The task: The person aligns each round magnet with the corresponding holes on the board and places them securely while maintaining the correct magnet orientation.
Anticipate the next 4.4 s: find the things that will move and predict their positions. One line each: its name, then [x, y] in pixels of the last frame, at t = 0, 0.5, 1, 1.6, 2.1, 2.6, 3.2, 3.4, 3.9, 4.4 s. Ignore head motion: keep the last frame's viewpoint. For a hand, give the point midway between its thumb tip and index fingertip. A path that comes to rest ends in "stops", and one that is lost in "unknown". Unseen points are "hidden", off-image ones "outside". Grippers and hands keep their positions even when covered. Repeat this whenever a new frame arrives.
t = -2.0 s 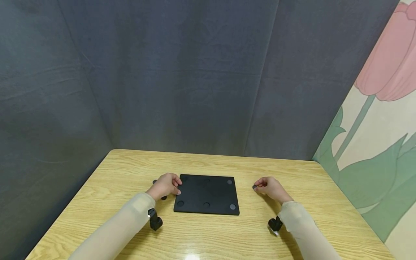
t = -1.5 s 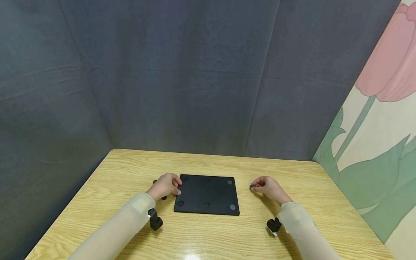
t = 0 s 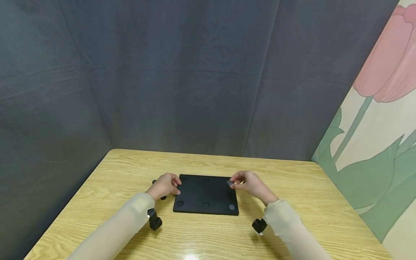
round dark gray magnet: [230, 183] [224, 186] [216, 191] [209, 199] [207, 202] stops
right hand: [236, 185] [228, 188] [221, 193] [214, 200] [211, 204] stops

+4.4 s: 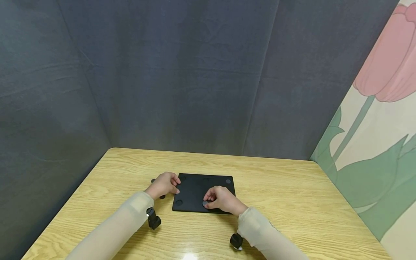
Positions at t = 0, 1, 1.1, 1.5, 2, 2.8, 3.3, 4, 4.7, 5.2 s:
right hand: [209, 204] [209, 204] [210, 203] [212, 196] [222, 186] [234, 181] [237, 186] [238, 190] stops

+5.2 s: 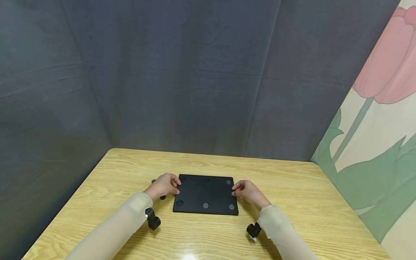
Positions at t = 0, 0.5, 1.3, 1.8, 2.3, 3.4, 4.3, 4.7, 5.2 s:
left hand: [185, 189] [180, 178] [162, 165] [157, 172] [158, 179] [158, 183] stops

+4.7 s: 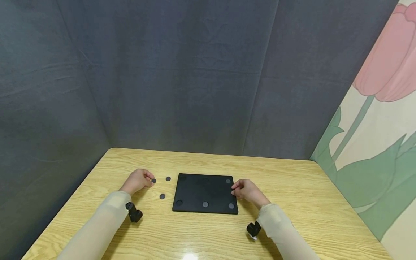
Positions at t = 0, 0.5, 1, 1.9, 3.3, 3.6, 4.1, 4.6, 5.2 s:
round dark gray magnet: [153, 181] [153, 181] [154, 181] [154, 178] [194, 165] [200, 168] [204, 173] [205, 176] [206, 178]
left hand: [158, 183] [158, 183] [158, 183] [159, 180] [198, 167] [205, 169] [209, 175] [210, 178] [210, 180]

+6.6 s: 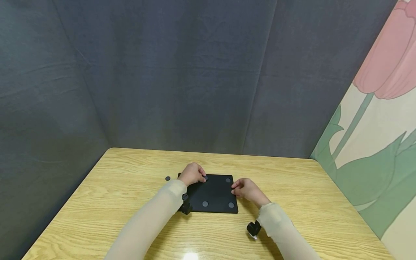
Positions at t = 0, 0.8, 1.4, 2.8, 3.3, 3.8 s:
left hand: [210, 180] [210, 180] [210, 180] [198, 170] [184, 171] [173, 174]

